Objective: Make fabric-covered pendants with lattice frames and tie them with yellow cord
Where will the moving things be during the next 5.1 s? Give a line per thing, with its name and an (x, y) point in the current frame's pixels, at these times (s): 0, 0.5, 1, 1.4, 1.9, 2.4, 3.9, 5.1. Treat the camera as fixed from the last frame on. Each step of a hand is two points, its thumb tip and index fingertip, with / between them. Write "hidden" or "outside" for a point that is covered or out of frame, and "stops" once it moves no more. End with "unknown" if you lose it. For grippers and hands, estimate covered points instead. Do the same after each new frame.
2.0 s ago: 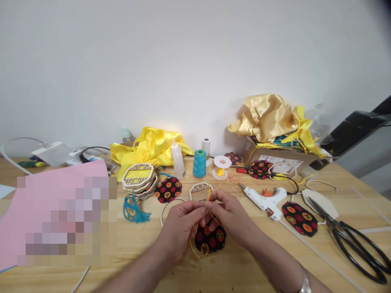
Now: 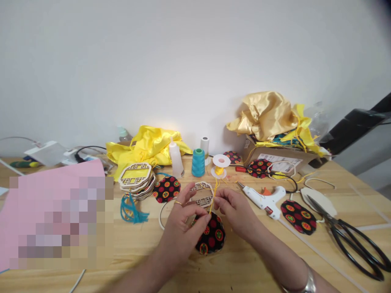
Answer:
yellow cord: (213, 203) (212, 203) (209, 206) (208, 206) (206, 206) (202, 204) (209, 207) (214, 203)
left hand: (207, 215)/(210, 217) (215, 221)/(214, 221) (210, 208)/(212, 214) (210, 211)/(210, 217) (209, 209)/(209, 215) (205, 203)/(205, 205) (211, 209)/(212, 218) (209, 224)/(216, 231)
right hand: (216, 198)/(216, 207) (211, 202)/(216, 212) (209, 207)/(211, 213) (209, 207)/(211, 214) (209, 206)/(206, 212) (206, 215)/(206, 222) (208, 205)/(212, 213) (210, 200)/(213, 212)

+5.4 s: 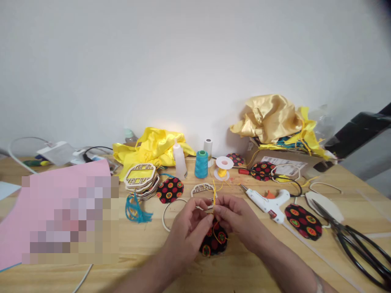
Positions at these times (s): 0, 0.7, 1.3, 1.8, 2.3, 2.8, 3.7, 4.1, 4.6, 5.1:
yellow cord: (214, 205) (213, 209) (208, 207) (202, 204) (210, 209) (213, 209) (214, 208) (212, 210) (213, 209) (216, 203)
left hand: (213, 216)/(213, 214) (215, 214)/(215, 221) (208, 207)/(210, 211) (205, 202)/(205, 205) (212, 209)/(213, 215) (215, 211)/(215, 217) (216, 212)/(216, 220) (213, 210)/(213, 220) (214, 210)/(216, 217) (208, 212)/(210, 218)
right hand: (212, 208)/(218, 215) (210, 211)/(215, 215) (214, 206)/(211, 209) (208, 234)/(202, 236) (210, 202)/(210, 209) (212, 205)/(218, 215) (213, 203)/(220, 214) (211, 206)/(213, 215) (214, 211)/(215, 217) (220, 201)/(221, 209)

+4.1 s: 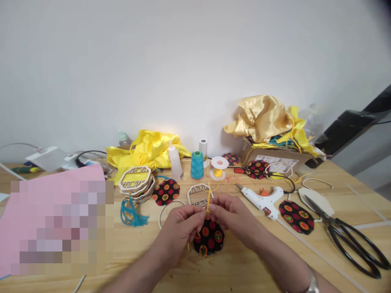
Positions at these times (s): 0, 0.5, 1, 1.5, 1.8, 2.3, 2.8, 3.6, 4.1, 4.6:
left hand: (208, 211)/(209, 220) (210, 211)/(212, 217) (204, 212)/(206, 218) (210, 226)/(217, 231) (212, 225)/(213, 224) (210, 212)/(212, 216) (211, 213)/(210, 221) (204, 207)/(205, 212) (207, 210)/(207, 217) (209, 213)/(208, 219)
right hand: (207, 206)/(209, 215) (210, 211)/(211, 217) (216, 201)/(217, 209) (211, 203)/(215, 209) (210, 206)/(215, 212) (210, 210)/(211, 217) (208, 213)/(212, 217) (210, 208)/(209, 218) (207, 209)/(210, 219) (207, 212)/(210, 219)

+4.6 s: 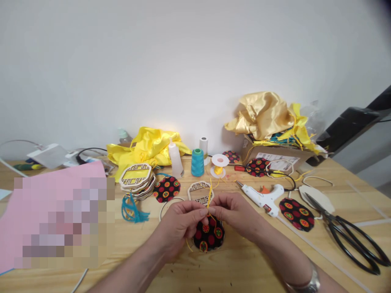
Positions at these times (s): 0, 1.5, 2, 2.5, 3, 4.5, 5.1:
yellow cord: (208, 207) (198, 201) (209, 206) stops
left hand: (209, 209)/(208, 216) (200, 198)/(197, 200) (210, 207)/(210, 214) (211, 209)/(209, 214) (212, 210)/(213, 218) (208, 211)/(209, 218) (211, 211)/(213, 218)
right hand: (207, 209)/(210, 216) (200, 236)/(199, 239) (205, 201)/(210, 210) (209, 202)/(215, 211) (209, 201)/(213, 209) (210, 205)/(214, 210) (208, 208)/(212, 213)

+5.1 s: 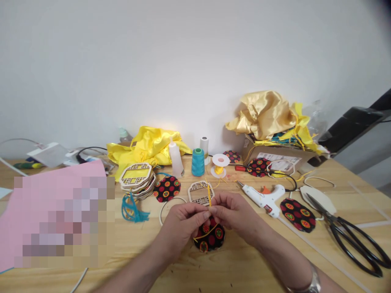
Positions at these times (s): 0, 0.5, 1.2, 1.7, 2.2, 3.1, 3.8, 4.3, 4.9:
yellow cord: (210, 207) (205, 205) (200, 202) (206, 206) (211, 207) (209, 207) (215, 202) (213, 204) (209, 207)
left hand: (212, 212)/(214, 218) (206, 204)/(207, 210) (202, 201)/(202, 203) (210, 207)/(213, 208) (213, 210)/(215, 216) (212, 208)/(212, 217) (208, 220)/(217, 225) (213, 226)/(221, 233) (211, 209)/(213, 213)
right hand: (209, 208)/(213, 213) (211, 206)/(207, 208) (207, 232)/(198, 232) (205, 200)/(207, 204) (210, 202)/(216, 211) (211, 209)/(213, 213) (216, 196)/(218, 206) (212, 200)/(218, 208) (211, 207)/(213, 215)

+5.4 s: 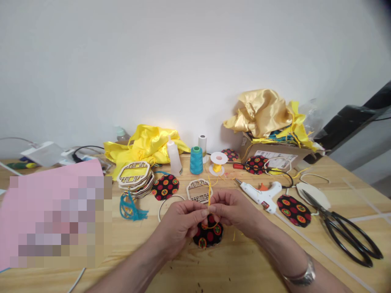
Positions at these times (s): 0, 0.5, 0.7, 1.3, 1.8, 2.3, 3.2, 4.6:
yellow cord: (208, 208) (208, 207) (204, 204) (198, 200) (208, 205) (205, 206) (201, 201) (205, 204)
left hand: (211, 210)/(211, 215) (209, 210)/(209, 216) (205, 204)/(205, 212) (201, 200)/(198, 203) (211, 206)/(210, 211) (207, 205)/(207, 208) (205, 199)/(206, 203) (209, 205)/(210, 213)
right hand: (208, 208)/(211, 211) (206, 206)/(209, 212) (210, 199)/(213, 210) (201, 233)/(199, 234) (206, 198)/(209, 204) (200, 204)/(207, 206) (198, 193)/(197, 200) (207, 204)/(209, 208)

